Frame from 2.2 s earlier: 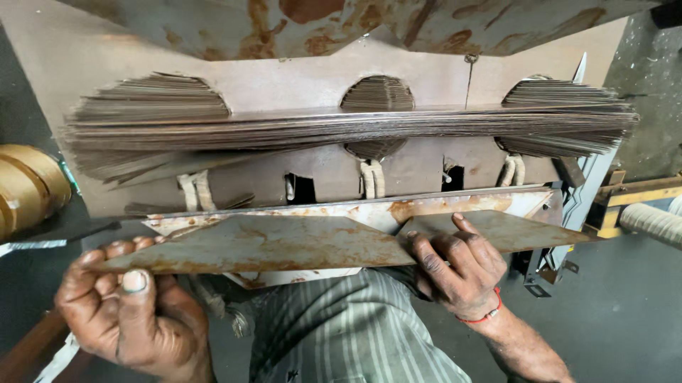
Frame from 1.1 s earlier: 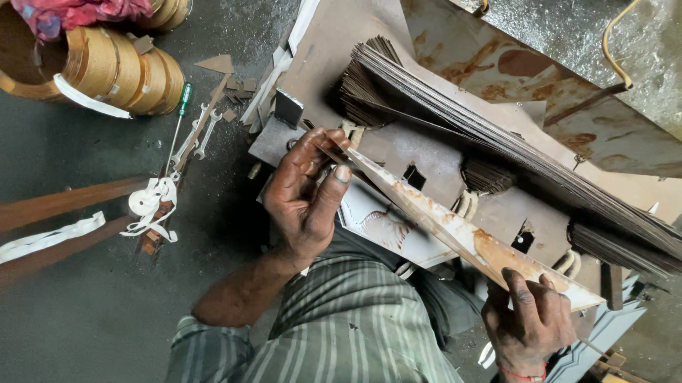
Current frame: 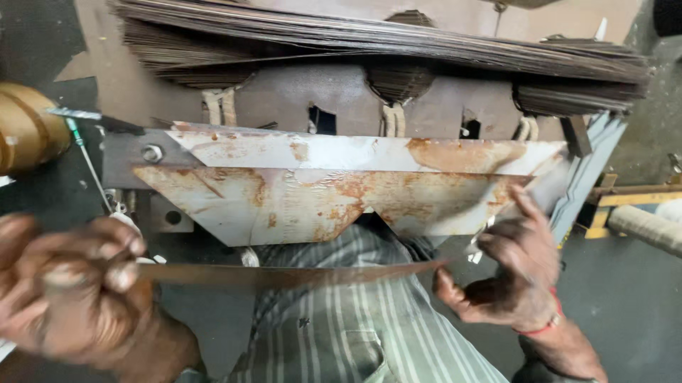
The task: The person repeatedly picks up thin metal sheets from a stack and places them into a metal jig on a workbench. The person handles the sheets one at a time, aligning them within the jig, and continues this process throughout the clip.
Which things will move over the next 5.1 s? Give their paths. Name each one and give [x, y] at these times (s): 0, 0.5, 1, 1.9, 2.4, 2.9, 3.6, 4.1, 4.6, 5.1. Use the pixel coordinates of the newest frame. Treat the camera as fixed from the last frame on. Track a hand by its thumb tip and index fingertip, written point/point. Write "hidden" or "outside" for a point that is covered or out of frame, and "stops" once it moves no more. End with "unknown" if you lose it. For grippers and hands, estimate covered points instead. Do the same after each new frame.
rusty notched metal sheet: [293, 277] [345, 107] [315, 54] [275, 7] [289, 26] [285, 27] [261, 33] outside [282, 41] [271, 34]
left hand: [89, 250]/[79, 233] [180, 137]/[164, 118] [145, 105]/[26, 1] [177, 154]/[81, 22] [183, 147]/[150, 104] [180, 149]/[121, 132] [173, 155]/[120, 132] [169, 129]/[140, 119] [180, 151]/[131, 128] [171, 139]/[155, 95]
right hand: [446, 266]/[472, 240] [397, 139]/[387, 112] [303, 56]/[286, 29] [271, 30]/outside [275, 32]/outside [271, 40]/[237, 2] [251, 53]/[218, 10] [223, 20]/outside [266, 42]/[241, 12] [246, 51]/[209, 13]

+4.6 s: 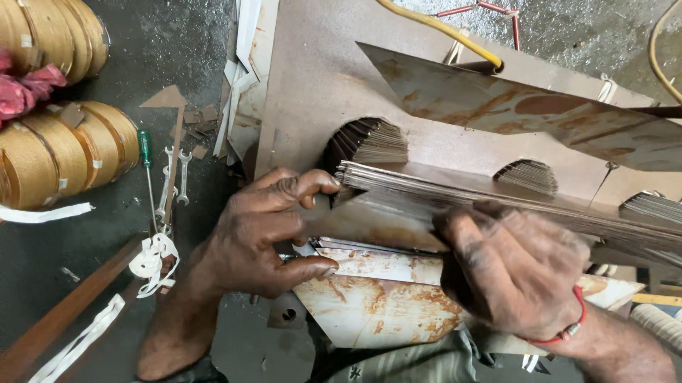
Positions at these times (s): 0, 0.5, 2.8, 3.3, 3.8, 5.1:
rusty notched metal sheet: [490, 243] [474, 227] [595, 253] [533, 213] [581, 249] [589, 249]
left hand: [329, 274]/[291, 247] [323, 260]/[317, 219] [549, 246]/[591, 235] [500, 225]/[520, 224] [545, 228]/[549, 233] [553, 237]/[568, 233]
right hand: [462, 227]/[454, 207] [433, 222]/[420, 198] [620, 257]/outside [640, 259]/[667, 247] unknown

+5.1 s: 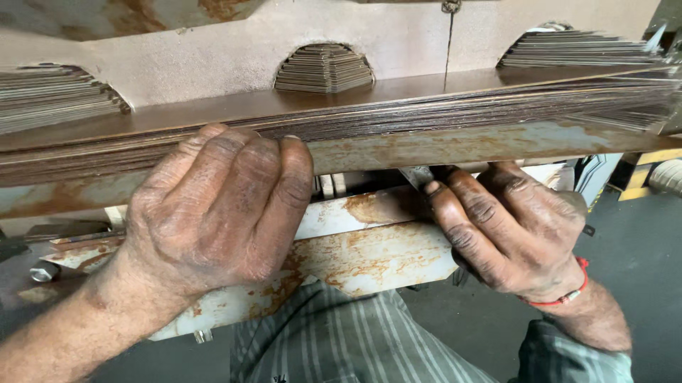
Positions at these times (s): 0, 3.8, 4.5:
flat dark metal bar tool: [424, 183] [579, 121] [579, 121]
right hand: [443, 201]/[441, 186] [477, 125]/[484, 101] [464, 122]/[469, 100]

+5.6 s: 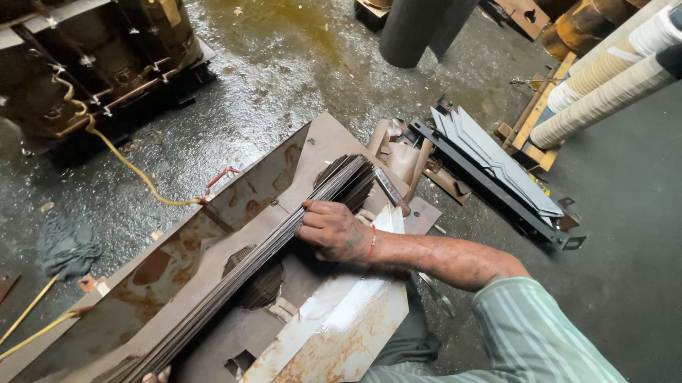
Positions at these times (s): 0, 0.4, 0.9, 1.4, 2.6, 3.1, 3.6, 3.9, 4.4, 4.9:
rusty notched metal sheet: [341, 346] [341, 346] [341, 346] [341, 346] [282, 362] [275, 375] stops
left hand: [170, 344]/[164, 361] [157, 363]/[147, 367] outside outside/[282, 369] [315, 377]/[266, 343] outside/[258, 367] outside/[259, 363] outside/[263, 359] outside/[260, 357] outside/[261, 365]
right hand: [317, 251]/[299, 233] [312, 240]/[302, 229] [318, 262]/[309, 251] outside/[307, 347] [335, 352]/[296, 302] [329, 370]/[296, 312] [332, 370]/[302, 311] [332, 367]/[301, 314] [335, 373]/[306, 310] [327, 370]/[298, 311]

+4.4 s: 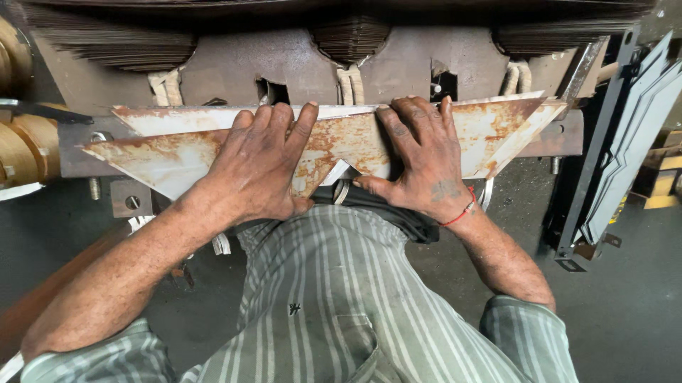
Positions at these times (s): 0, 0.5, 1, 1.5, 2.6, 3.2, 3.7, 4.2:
rusty notched metal sheet: [339, 138] [339, 138] [351, 132] [343, 127] [343, 63] [348, 57] [413, 33] [446, 23]
left hand: [305, 208]/[306, 106] [319, 190]/[304, 114] [267, 159]/[237, 112] [274, 159]/[245, 119] [450, 37]/outside [447, 44]/outside [532, 29]/outside [587, 25]/outside
right hand: [357, 184]/[383, 107] [356, 176]/[383, 99] [482, 132]/[490, 104] [523, 130]/[522, 127] [565, 41]/[601, 35] [570, 45]/[596, 46] [565, 40]/[594, 33] [572, 37]/[599, 28]

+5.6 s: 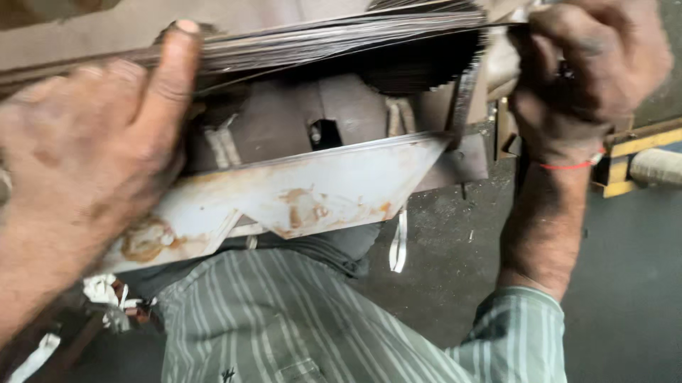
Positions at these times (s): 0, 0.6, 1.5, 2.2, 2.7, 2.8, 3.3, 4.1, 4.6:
rusty notched metal sheet: [202, 90] [196, 81] [203, 108] [201, 96] hidden hidden hidden hidden hidden
left hand: [177, 83]/[199, 26] [111, 86]/[105, 80] [100, 89]/[102, 89] [111, 85]/[101, 71] [97, 109]/[92, 103] [104, 118]/[96, 113] [98, 113]/[96, 98] [214, 228]/[196, 172] [230, 236]/[221, 167]
right hand: [515, 48]/[544, 19] [493, 103]/[489, 53] [476, 105]/[475, 74] [462, 81]/[466, 62] [422, 56]/[414, 54] [422, 58]/[416, 54] [360, 64]/[367, 55] [277, 233]/[260, 179] [281, 227]/[259, 171]

